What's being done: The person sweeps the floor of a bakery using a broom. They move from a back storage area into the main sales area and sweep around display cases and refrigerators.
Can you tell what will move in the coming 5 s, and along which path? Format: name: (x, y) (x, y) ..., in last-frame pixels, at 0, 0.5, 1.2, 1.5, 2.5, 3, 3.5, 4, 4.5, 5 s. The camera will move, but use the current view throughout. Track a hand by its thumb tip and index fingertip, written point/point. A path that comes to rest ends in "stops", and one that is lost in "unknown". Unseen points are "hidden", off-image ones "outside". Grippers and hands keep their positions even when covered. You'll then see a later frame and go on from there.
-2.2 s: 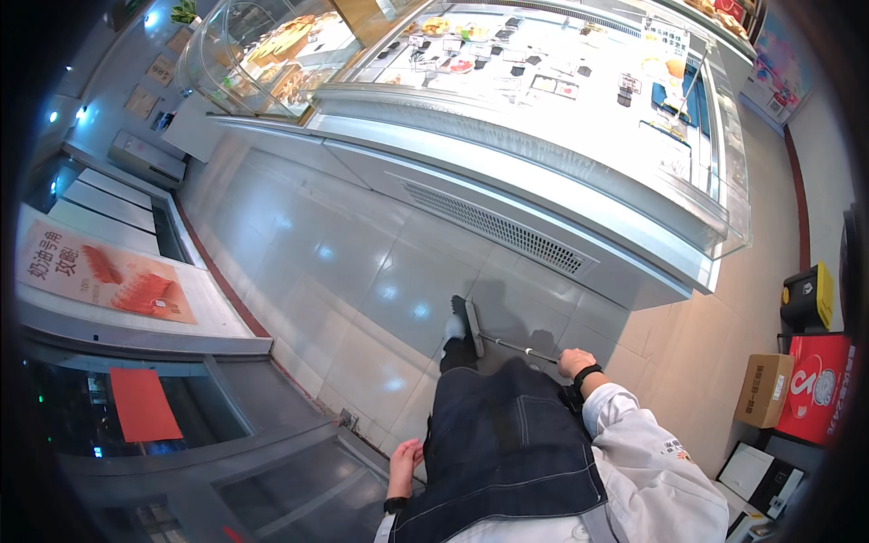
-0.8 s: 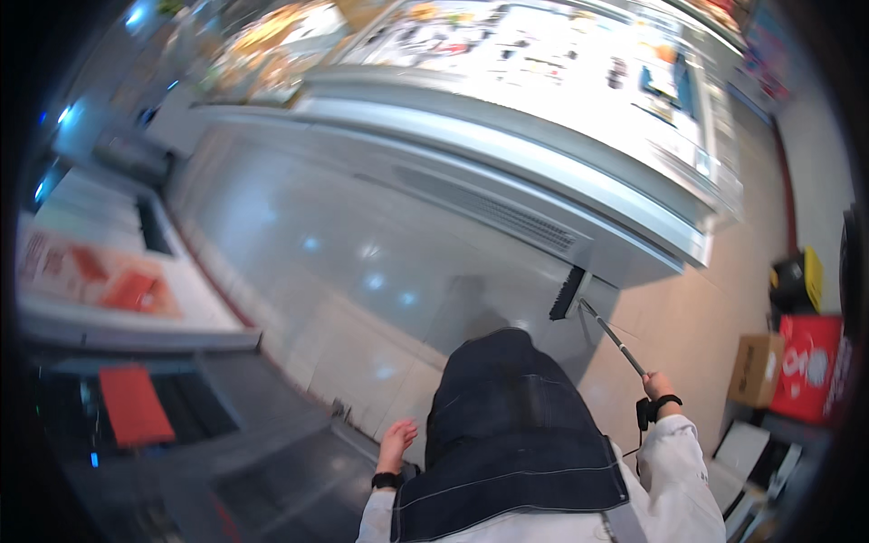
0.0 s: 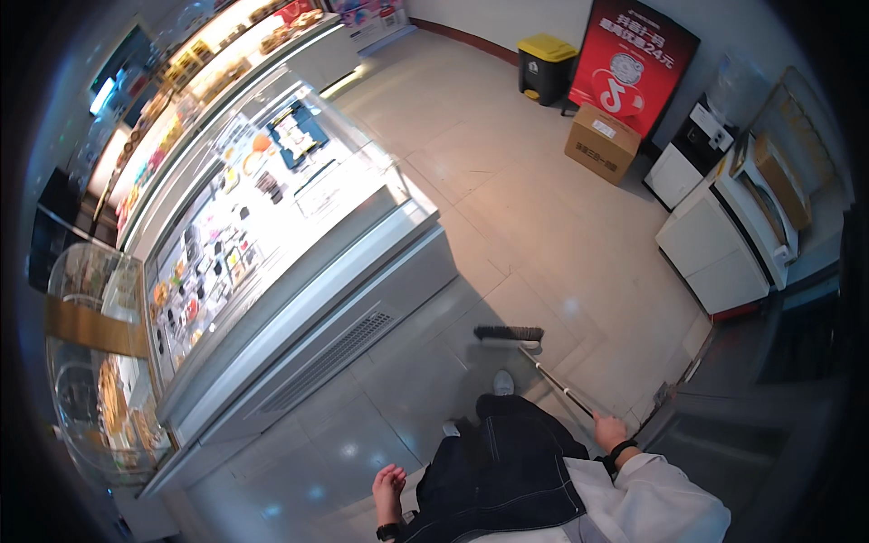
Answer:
broom with metal handle and black bristles: (539, 367) (530, 286) (529, 211) (515, 177) (493, 219) (470, 354) (445, 535) (522, 509) (561, 404) (531, 283)
left hand: (390, 472)/(393, 467) (382, 380)/(388, 376) (415, 189)/(422, 187) (432, 165)/(439, 165) (579, 374)/(569, 370) (658, 417)/(649, 420) (662, 438)/(656, 434) (672, 419)/(664, 420) (699, 363)/(692, 366) (680, 320)/(673, 320)
right hand: (599, 425)/(597, 410) (589, 341)/(582, 329) (603, 254)/(592, 244) (573, 205)/(566, 202) (531, 186)/(526, 181) (486, 318)/(489, 310) (469, 507)/(466, 503) (520, 465)/(513, 462) (548, 350)/(540, 333) (551, 192)/(540, 204)

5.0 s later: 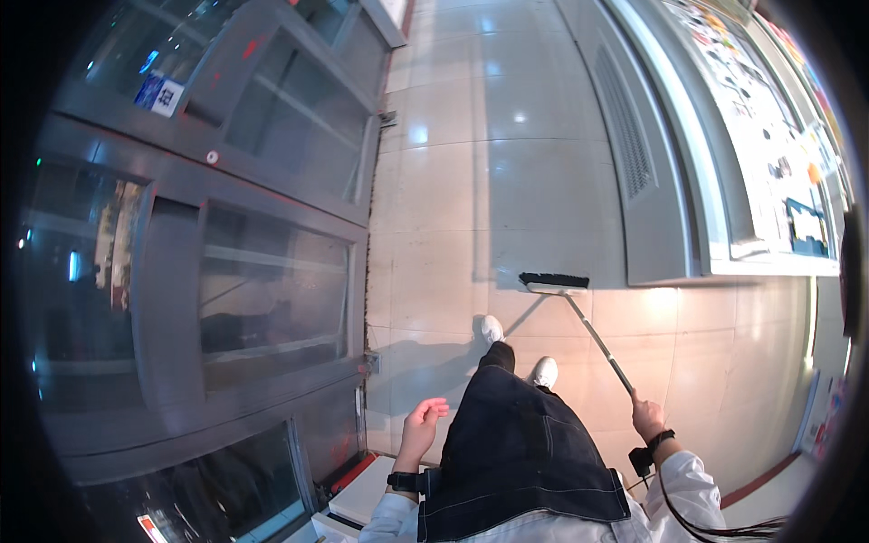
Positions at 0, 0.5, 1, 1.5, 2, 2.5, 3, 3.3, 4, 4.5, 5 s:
broom with metal handle and black bristles: (587, 323) (556, 333) (470, 325) (661, 422) (662, 451) (690, 430) (761, 403) (741, 441) (780, 396) (806, 392) (785, 435)
left hand: (435, 407)/(443, 402) (428, 381)/(436, 378) (365, 412)/(372, 408) (504, 377)/(509, 375) (618, 378)/(619, 378) (736, 340)/(734, 344) (767, 360)/(762, 358) (772, 361)/(768, 364) (816, 310)/(814, 314) (820, 313)/(818, 317) (831, 349)/(828, 352)
right hand: (638, 409)/(637, 390) (585, 423)/(583, 410) (501, 366)/(501, 374) (635, 474)/(630, 479) (594, 499)/(603, 494) (643, 478)/(640, 476) (731, 434)/(729, 432) (703, 494)/(700, 492) (778, 384)/(777, 385) (796, 410)/(794, 410) (784, 430)/(783, 429)

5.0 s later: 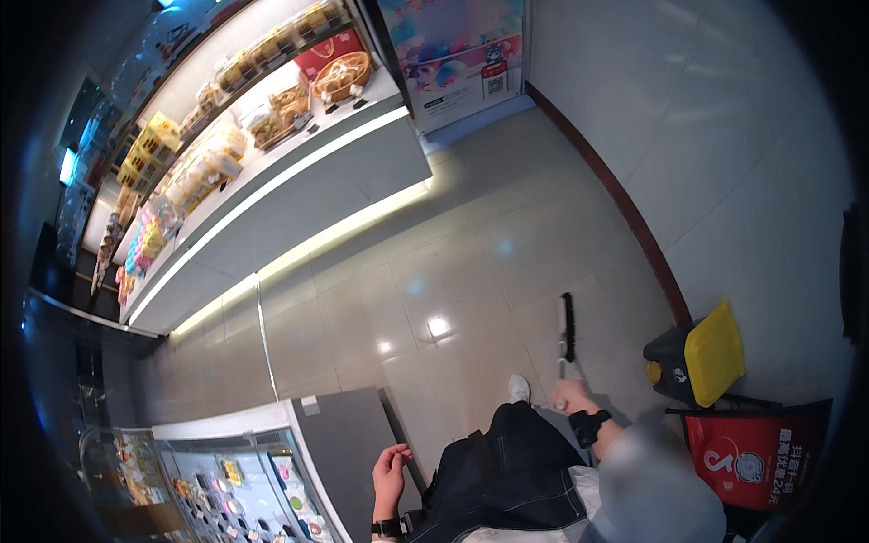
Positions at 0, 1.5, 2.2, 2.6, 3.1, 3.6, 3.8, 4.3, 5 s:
broom with metal handle and black bristles: (562, 358) (575, 156) (438, 199) (421, 183) (519, 99) (512, 100) (486, 123) (418, 180) (423, 335)
left hand: (398, 453)/(405, 448) (403, 226)/(405, 233) (389, 233)/(395, 232) (373, 265)/(377, 261) (385, 212)/(386, 218) (400, 198)/(404, 199) (407, 201)/(410, 203) (410, 274)/(410, 273) (505, 309)/(500, 312)
right hand: (556, 382)/(555, 388) (566, 186)/(568, 188) (463, 220)/(464, 220) (474, 175)/(483, 175) (537, 111)/(540, 116) (520, 113)/(522, 114) (509, 136)/(510, 138) (442, 168)/(445, 168) (413, 279)/(417, 271)

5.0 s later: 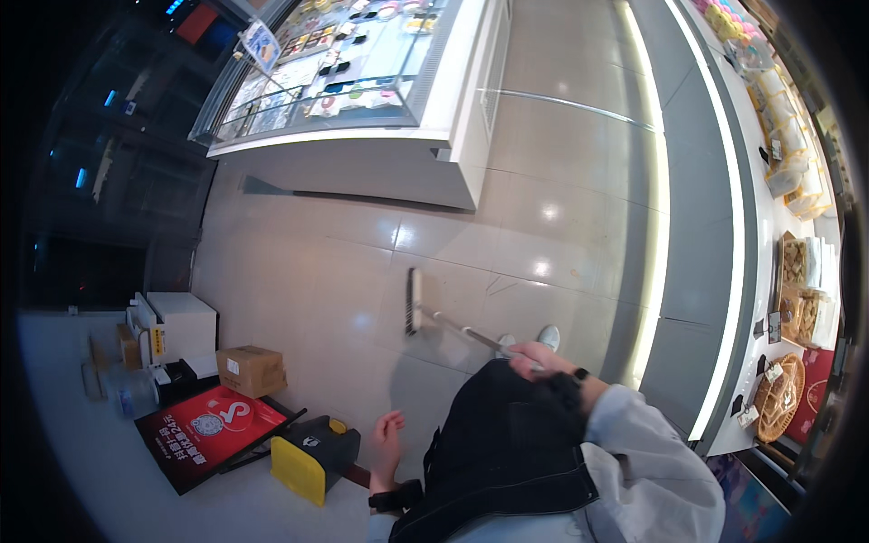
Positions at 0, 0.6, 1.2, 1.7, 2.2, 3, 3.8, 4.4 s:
broom with metal handle and black bristles: (449, 323) (595, 286) (527, 329) (604, 254) (581, 357) (629, 198) (510, 299) (599, 190)
left hand: (393, 420)/(398, 413) (438, 412)/(444, 404) (448, 414)/(453, 407) (439, 405)/(445, 397) (410, 427)/(416, 419) (442, 406)/(446, 400) (475, 420)/(479, 410) (475, 315)/(480, 308)
right hand: (512, 348)/(514, 359) (636, 336)/(631, 341) (581, 356)/(581, 363) (635, 313)/(631, 323) (613, 454)/(617, 447) (641, 255)/(639, 259) (553, 308)/(560, 315) (656, 220)/(657, 229)

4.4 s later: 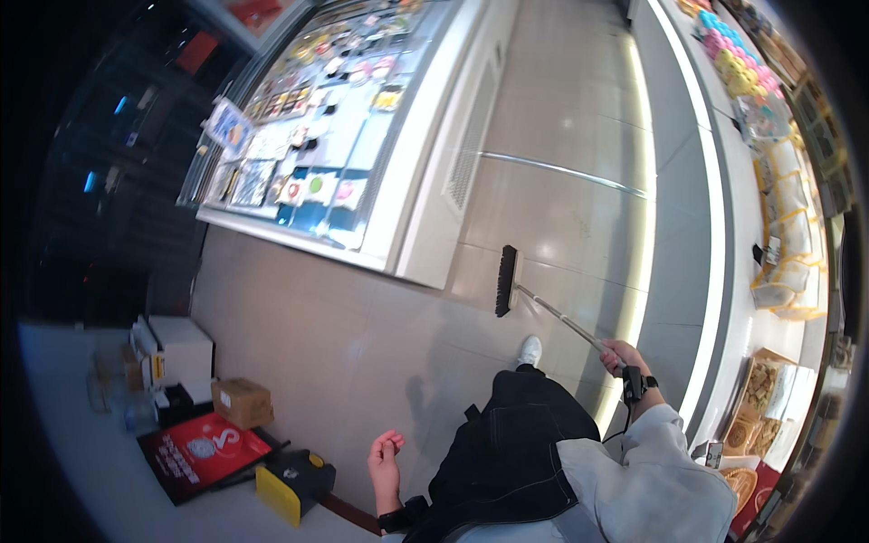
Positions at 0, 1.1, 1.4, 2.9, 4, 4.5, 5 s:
broom with metal handle and black bristles: (547, 305) (617, 320) (608, 235) (585, 109) (605, 165) (615, 159) (624, 209)
left hand: (388, 440)/(394, 433) (475, 156)/(483, 160) (471, 110)/(477, 114) (487, 63)/(491, 69) (492, 69)/(498, 75) (499, 65)/(504, 70) (500, 54)/(506, 59)
right hand: (603, 341)/(604, 350) (585, 337)/(588, 345) (573, 221)/(574, 220) (568, 129)/(563, 131) (608, 234)/(613, 234) (598, 222)/(601, 228) (612, 212)/(612, 211)

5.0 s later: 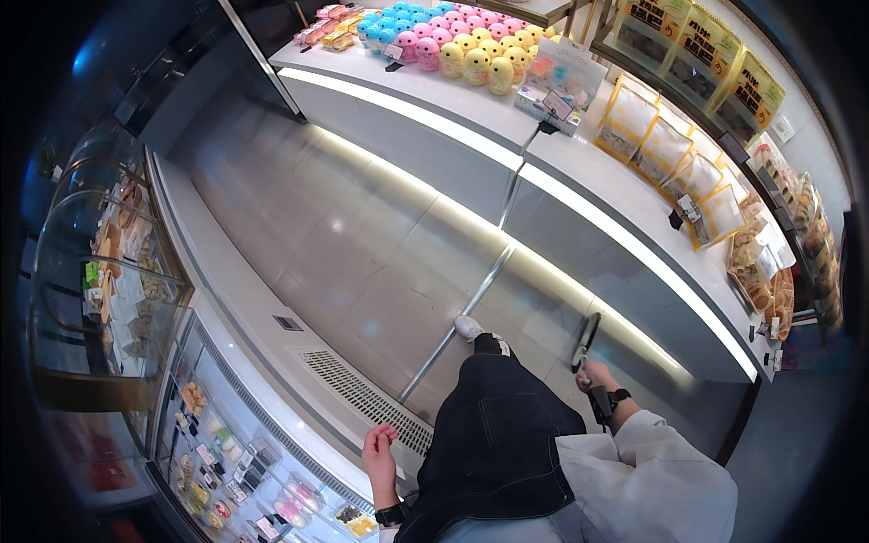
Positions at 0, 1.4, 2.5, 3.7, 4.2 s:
broom with metal handle and black bristles: (584, 353) (449, 227) (553, 388) (356, 269) (405, 258)
left hand: (381, 434)/(387, 426) (407, 433)/(408, 425) (646, 374)/(637, 377) (512, 381)/(506, 377) (440, 414)/(434, 406)
right hand: (583, 369)/(582, 369) (455, 233)/(457, 235) (528, 341)/(531, 334) (396, 195)/(407, 192) (424, 191)/(434, 187)

